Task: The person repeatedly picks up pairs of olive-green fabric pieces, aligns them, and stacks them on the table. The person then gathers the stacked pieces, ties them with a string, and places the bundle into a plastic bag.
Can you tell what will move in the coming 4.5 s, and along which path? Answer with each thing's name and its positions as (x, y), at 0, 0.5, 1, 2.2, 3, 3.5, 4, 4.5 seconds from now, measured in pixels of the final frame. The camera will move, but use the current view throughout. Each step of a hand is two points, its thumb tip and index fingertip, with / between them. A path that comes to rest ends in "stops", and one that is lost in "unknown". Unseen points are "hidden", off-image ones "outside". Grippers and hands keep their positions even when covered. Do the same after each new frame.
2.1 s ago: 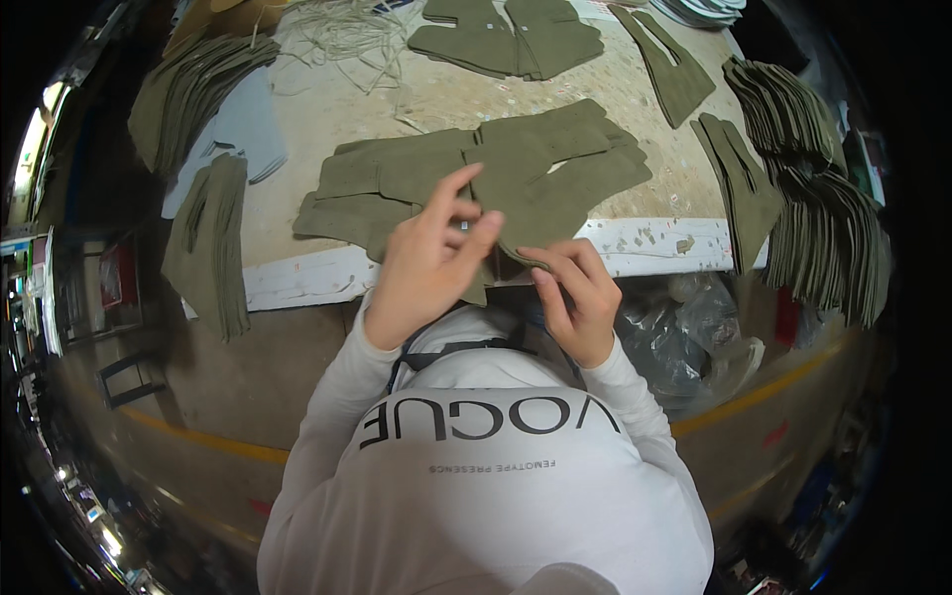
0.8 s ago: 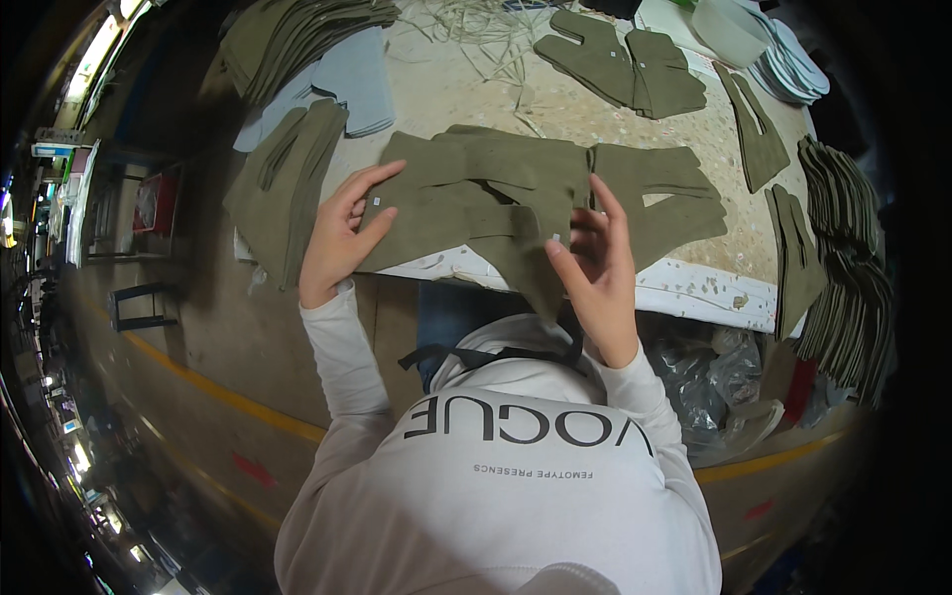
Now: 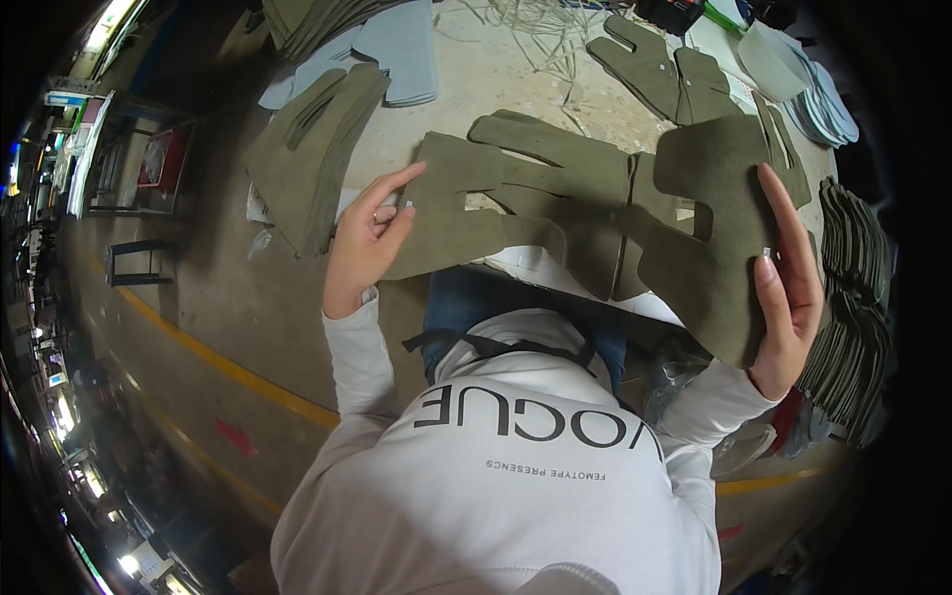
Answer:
olive-green notched fabric pieces: (446, 208) (444, 219) (443, 214) (434, 207) (441, 152) (304, 160) outside (306, 154)
olive-green notched fabric pieces: (721, 238) (578, 203) (580, 208) (457, 183) (440, 153) (304, 160) outside (306, 154)
left hand: (412, 217)/(421, 168) (400, 215)/(408, 169) (411, 231)/(421, 172) (424, 229)/(432, 183) (391, 160)/(411, 84) (275, 194)/(254, 161) (275, 13)/outside (273, 200)/(250, 169)
right hand: (748, 257)/(752, 171) (607, 216)/(603, 145) (607, 226)/(603, 174) (455, 254)/(451, 184) (608, 203)/(601, 157) (687, 225)/(681, 195) (650, 192)/(643, 172) (649, 196)/(639, 178)

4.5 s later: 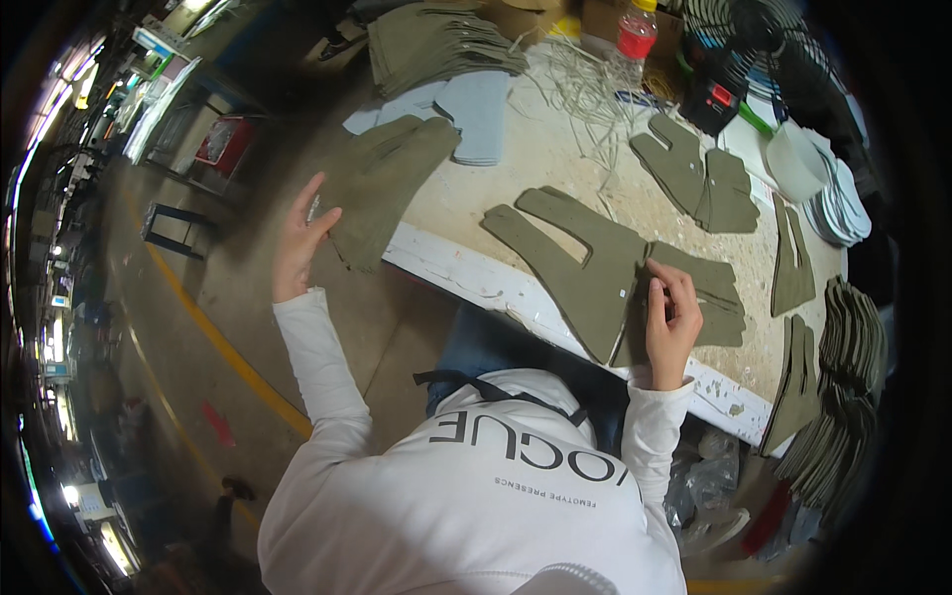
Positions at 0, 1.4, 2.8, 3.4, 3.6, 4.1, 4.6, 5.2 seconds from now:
olive-green notched fabric piece: (729, 193) (729, 193) (723, 196) (719, 191) (726, 193) (771, 228) (747, 242) (654, 320)
olive-green notched fabric piece: (677, 168) (677, 168) (670, 164) (665, 159) (664, 158) (669, 160) (674, 163) (594, 290)
left hand: (336, 212)/(322, 179) (574, 359)/(587, 354) (638, 151)/(624, 129) (647, 143)/(633, 110) (640, 151)/(625, 117) (656, 136)/(645, 122) (642, 153)/(652, 133) (556, 326)/(567, 287)
right hand: (658, 280)/(653, 263) (623, 371)/(630, 348) (744, 208)/(753, 207) (721, 197)/(743, 174) (736, 192)/(745, 175) (792, 217)/(797, 201) (751, 264)/(766, 236) (638, 374)/(662, 336)

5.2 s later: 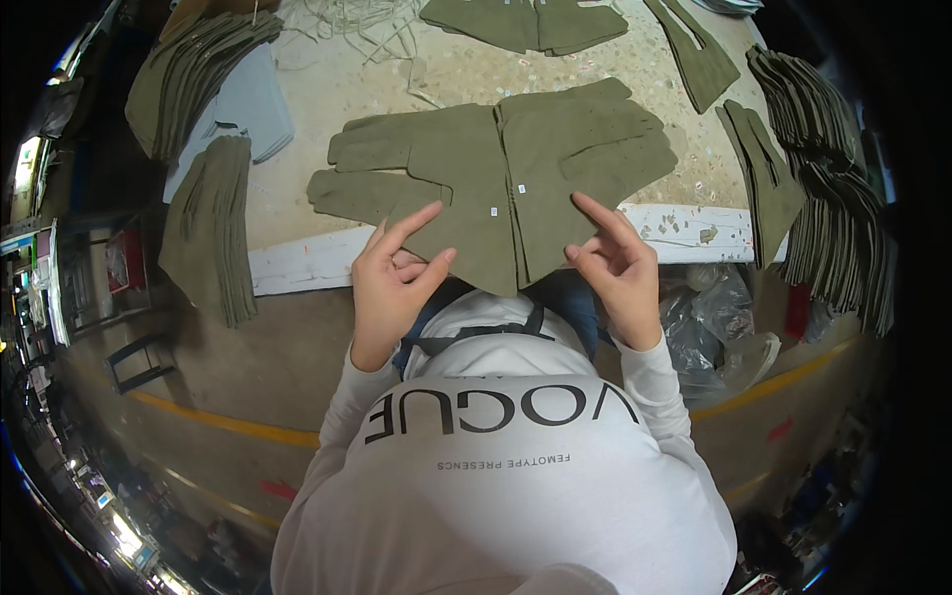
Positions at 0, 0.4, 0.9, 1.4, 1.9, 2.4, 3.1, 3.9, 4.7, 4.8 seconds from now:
olive-green notched fabric piece: (553, 186) (550, 190) (556, 187) (570, 177) (357, 200) (357, 205) (366, 221) (374, 228) (281, 281) (302, 277)
olive-green notched fabric piece: (464, 193) (463, 193) (464, 192) (464, 192) (464, 192) (460, 198) (508, 206) (537, 190) (560, 186) (553, 191)
left hand: (447, 254)/(434, 207) (448, 254)/(438, 206) (419, 247)/(414, 209) (548, 194)/(556, 138) (314, 209)/(312, 167) (328, 223)/(319, 174) (339, 242)/(326, 189) (337, 252)/(329, 212) (238, 313)/(217, 234) (251, 315)/(239, 220)
right hand: (569, 253)/(575, 198) (565, 266)/(572, 208) (550, 288)/(537, 242) (572, 274)/(564, 246) (549, 218)/(545, 162) (487, 245)/(493, 168) (546, 213)/(534, 159) (595, 217)/(577, 101) (594, 174)/(587, 146) (593, 181)/(588, 159)

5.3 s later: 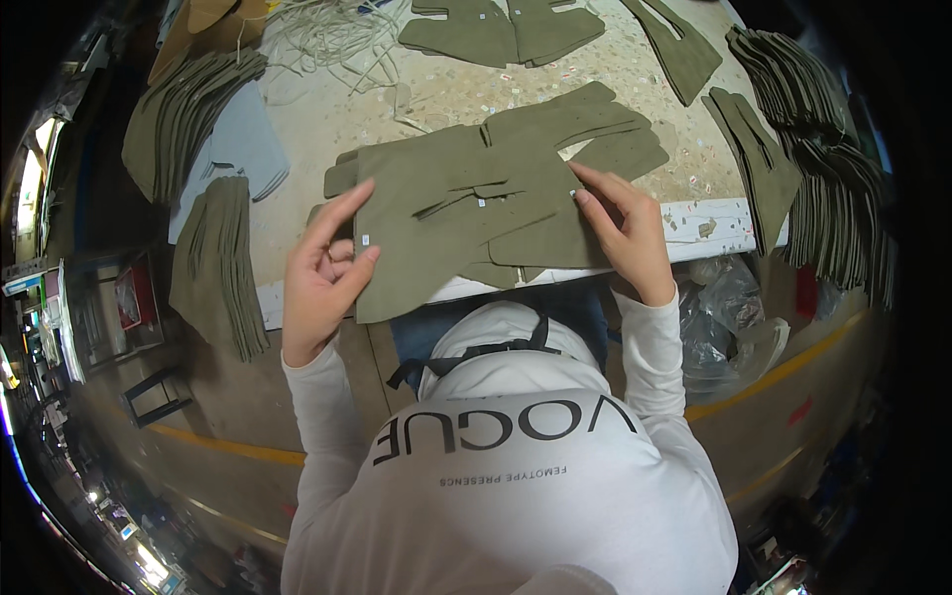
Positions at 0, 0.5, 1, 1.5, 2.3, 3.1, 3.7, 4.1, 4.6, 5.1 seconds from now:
olive-green notched fabric piece: (409, 231) (401, 237) (420, 250) (414, 255) (398, 233) (754, 107) (681, 26) (681, 42) stops
olive-green notched fabric piece: (543, 205) (509, 212) (534, 207) (540, 208) (413, 216) (749, 106) (680, 27) (681, 42) hidden hidden
left hand: (368, 256)/(360, 187) (365, 279)/(354, 215) (388, 285)/(385, 219) (380, 285)/(374, 218) (408, 257)/(380, 187) (360, 245)/(365, 208) (366, 255)/(370, 227) (374, 262)/(377, 236) (500, 292)/(500, 264) (496, 284)/(501, 269)
right hand: (583, 199)/(574, 167) (498, 183)/(523, 171) (562, 181)/(579, 159) (563, 214)/(565, 176) (445, 259)/(404, 208) (780, 94)/(751, 39) (710, 39)/(715, 23) (709, 65)/(723, 45) (558, 275)/(548, 246) (599, 223)/(595, 216)

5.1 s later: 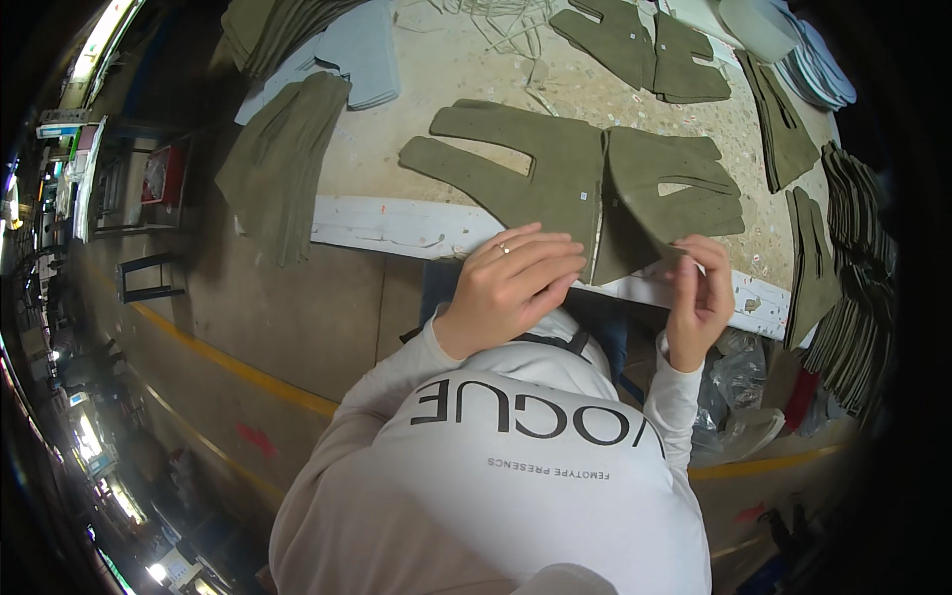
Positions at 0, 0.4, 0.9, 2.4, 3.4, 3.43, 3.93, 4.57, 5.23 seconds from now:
olive-green notched fabric piece: (684, 64) (684, 64) (684, 64) (684, 53) (720, 123) (712, 144) (642, 211) (645, 219) (497, 181)
olive-green notched fabric piece: (617, 45) (617, 45) (617, 45) (619, 33) (556, 69) (548, 90) (567, 188) (580, 201) (580, 201)
left hand: (565, 278)/(577, 267) (560, 300)/(574, 285) (563, 294)/(582, 267) (608, 74)/(625, 60) (538, 65)/(542, 48) (538, 112)/(548, 95) (539, 275)/(563, 265) (540, 256)/(556, 241) (446, 189)/(480, 124)
right hand: (673, 260)/(674, 253) (612, 290)/(619, 279) (588, 306)/(598, 284) (677, 85)/(669, 65) (726, 132)/(726, 107) (711, 169)/(710, 140) (613, 296)/(611, 268) (610, 296)/(611, 269) (665, 256)/(656, 233)

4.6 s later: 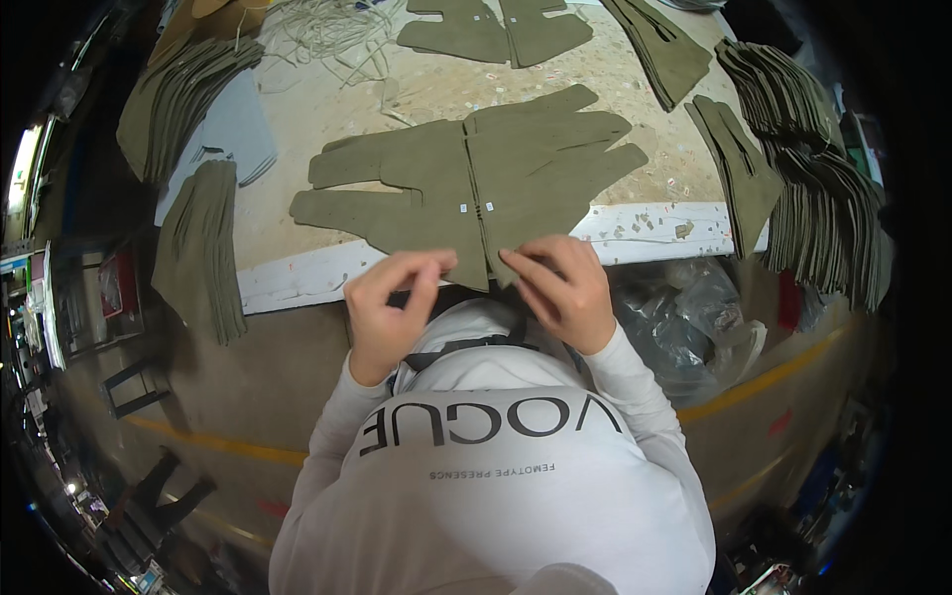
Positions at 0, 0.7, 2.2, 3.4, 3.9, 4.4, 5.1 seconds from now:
olive-green notched fabric piece: (524, 190) (372, 211) (357, 237) (349, 246) (323, 251) (327, 227) (201, 254)
olive-green notched fabric piece: (434, 193) (434, 193) (518, 180) (469, 188) (334, 238) (329, 226) (201, 254)
left hand: (436, 263)/(449, 244) (334, 232)/(342, 163) (310, 252)/(308, 241) (311, 271)/(284, 220) (317, 267)/(282, 215) (290, 242)/(282, 174) (174, 304)/(147, 290)
right hand: (526, 276)/(513, 250) (563, 218)/(546, 199) (585, 243)/(540, 112) (497, 199)/(466, 131) (336, 277)/(312, 224) (453, 161)/(434, 133) (560, 168)/(548, 142)

